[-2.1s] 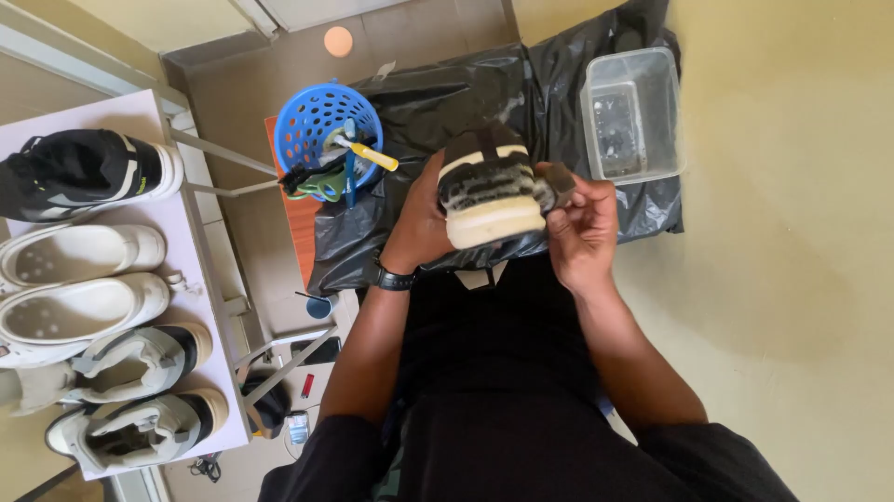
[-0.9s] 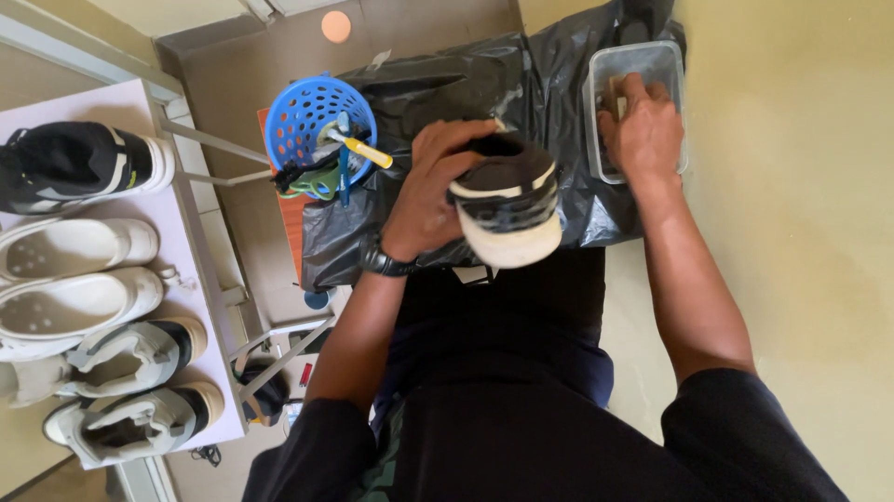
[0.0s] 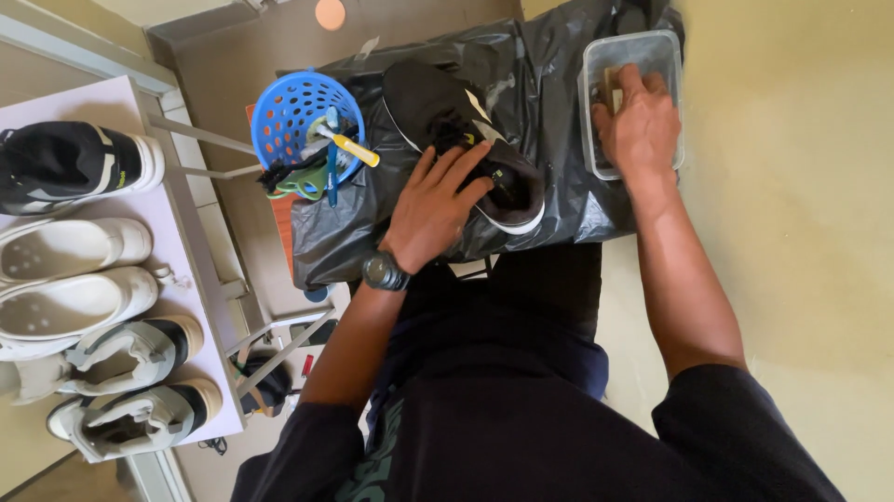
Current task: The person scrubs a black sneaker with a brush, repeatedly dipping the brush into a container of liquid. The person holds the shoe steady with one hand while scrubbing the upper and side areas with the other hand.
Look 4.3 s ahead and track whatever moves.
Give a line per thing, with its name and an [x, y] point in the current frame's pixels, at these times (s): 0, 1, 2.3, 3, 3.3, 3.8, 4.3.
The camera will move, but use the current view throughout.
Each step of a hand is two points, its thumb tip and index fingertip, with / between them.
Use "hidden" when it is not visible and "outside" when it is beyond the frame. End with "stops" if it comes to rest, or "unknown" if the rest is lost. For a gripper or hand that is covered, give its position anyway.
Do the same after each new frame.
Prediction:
black sneaker with white sole: [464, 142] [457, 140] [449, 128] [457, 133] [462, 131] stops
wooden scrub brush: [613, 95] [618, 90] [613, 87] [615, 86] [616, 85] [642, 73] [496, 240]
left hand: [455, 197]/[487, 184] [540, 195]/[538, 194] [486, 232]/[484, 188] [483, 235]/[481, 215] [480, 218]/[470, 233] [477, 233]/[471, 213] [462, 222]/[472, 219]
right hand: [600, 108]/[616, 82] [606, 97]/[623, 75] [599, 97]/[624, 79] [601, 97]/[626, 76] [602, 97]/[627, 76] [626, 78]/[650, 55] [500, 251]/[511, 220]

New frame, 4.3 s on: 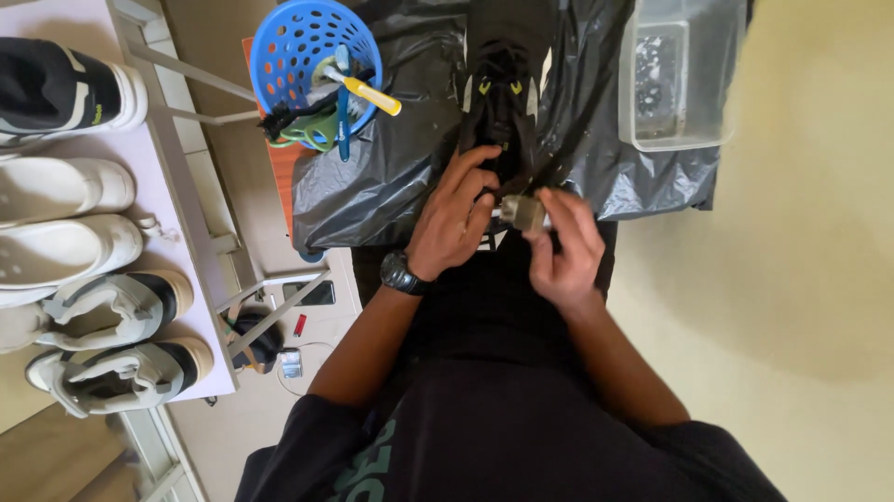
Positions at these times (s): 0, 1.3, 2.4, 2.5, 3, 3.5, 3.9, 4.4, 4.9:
wooden scrub brush: [524, 213] [544, 173] [538, 101] [531, 97] [525, 199] [559, 183] [548, 198] [516, 232] [563, 177]
left hand: [488, 191]/[498, 189] [512, 214]/[505, 188] [509, 214]/[500, 114] [510, 210]/[497, 115] [508, 210]/[509, 149] [512, 212]/[510, 181] [505, 209]/[518, 163] [500, 200]/[515, 175] [506, 210]/[515, 177]
right hand: [527, 226]/[542, 192] [543, 194]/[575, 155] [541, 118]/[557, 82] [534, 114]/[547, 78] [510, 223]/[550, 194] [550, 202]/[603, 172] [517, 230]/[603, 165] [474, 271]/[522, 203] [520, 206]/[577, 143]

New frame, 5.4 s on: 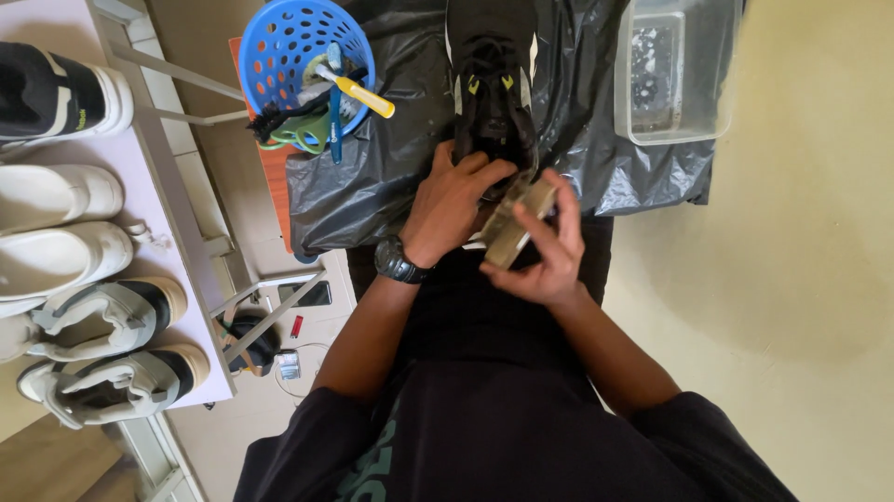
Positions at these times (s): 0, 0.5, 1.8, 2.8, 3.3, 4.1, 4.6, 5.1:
wooden scrub brush: [517, 222] [554, 177] [518, 213] [532, 206] [565, 170] [522, 227] [576, 165] [519, 231]
left hand: [492, 199]/[510, 174] [504, 207]/[512, 174] [489, 201]/[516, 174] [496, 189]/[517, 170] [511, 204]/[521, 169] [497, 185]/[523, 163] [510, 207]/[519, 171] [497, 188]/[518, 166]
right hand: [477, 264]/[516, 204] [511, 207]/[566, 144] [480, 253]/[513, 189] [491, 242]/[520, 187] [521, 198]/[559, 145] [487, 273]/[511, 219] [535, 192]/[571, 146] [481, 269]/[512, 225]

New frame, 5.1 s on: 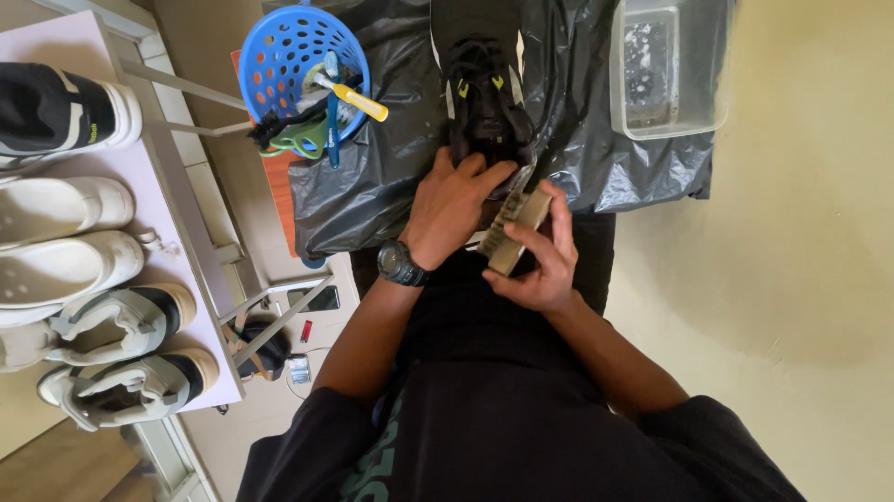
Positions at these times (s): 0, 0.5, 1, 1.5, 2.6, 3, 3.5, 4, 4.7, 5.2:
wooden scrub brush: [515, 230] [578, 160] [512, 232] [572, 160] [570, 159] [518, 217] [535, 156] [532, 154] [530, 118] [528, 150]
left hand: [494, 188]/[513, 166] [508, 209]/[514, 171] [490, 189]/[515, 163] [507, 206]/[513, 173] [503, 206]/[505, 171] [484, 212]/[488, 136] [481, 209]/[509, 126] [487, 211]/[497, 120] [485, 212]/[485, 140] [487, 211]/[484, 127]
right hand: [478, 269]/[508, 224] [532, 184]/[574, 145] [475, 272]/[500, 227] [531, 189]/[566, 146] [532, 191]/[569, 149] [491, 258]/[511, 216] [515, 201]/[528, 154] [527, 201]/[535, 129] [535, 165]/[523, 90] [538, 190]/[523, 129]

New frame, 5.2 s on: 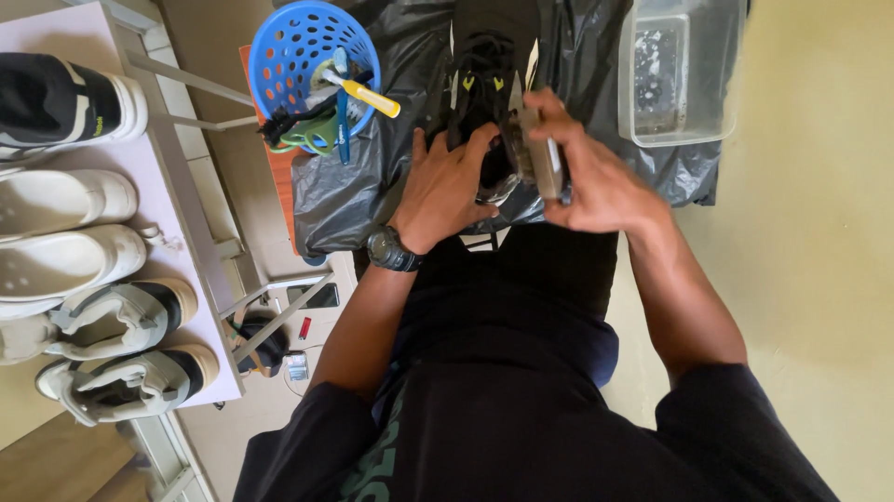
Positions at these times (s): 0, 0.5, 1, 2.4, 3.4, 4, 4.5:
wooden scrub brush: [538, 153] [533, 137] [529, 110] [535, 139] [536, 55] [540, 186] [537, 95]
right hand: [546, 193]/[534, 132] [539, 183]/[526, 121] [525, 154]/[530, 87] [541, 179]/[523, 113] [537, 114]/[547, 35] [551, 233]/[541, 173] [536, 142]/[539, 70]

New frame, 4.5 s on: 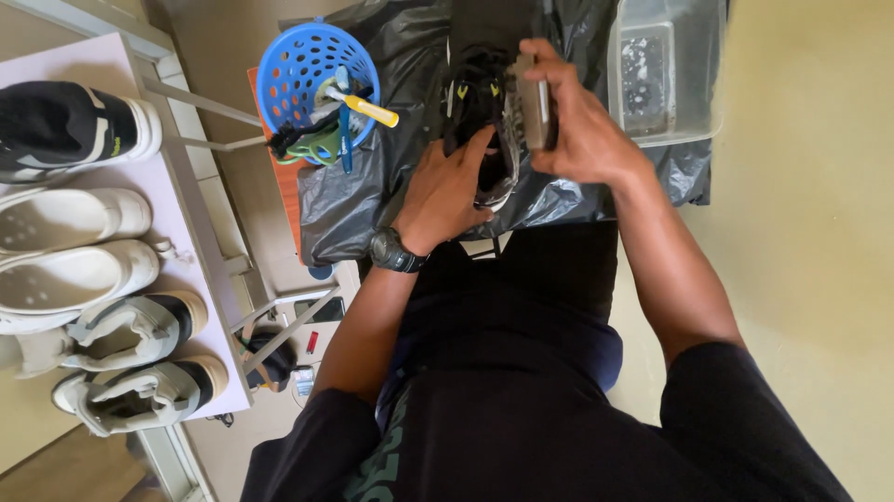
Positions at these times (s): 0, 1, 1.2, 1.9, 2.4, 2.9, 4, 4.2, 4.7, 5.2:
wooden scrub brush: [529, 102] [537, 163] [529, 119] [534, 185] [529, 158] [534, 102] [531, 108] [535, 102] [538, 197] [520, 108]
right hand: [531, 147]/[530, 78] [542, 211]/[542, 144] [534, 164]/[534, 96] [549, 235]/[531, 172] [538, 213]/[529, 142] [528, 150]/[546, 77] [522, 160]/[541, 86] [521, 153]/[551, 77] [552, 248]/[537, 175] [525, 155]/[523, 78]

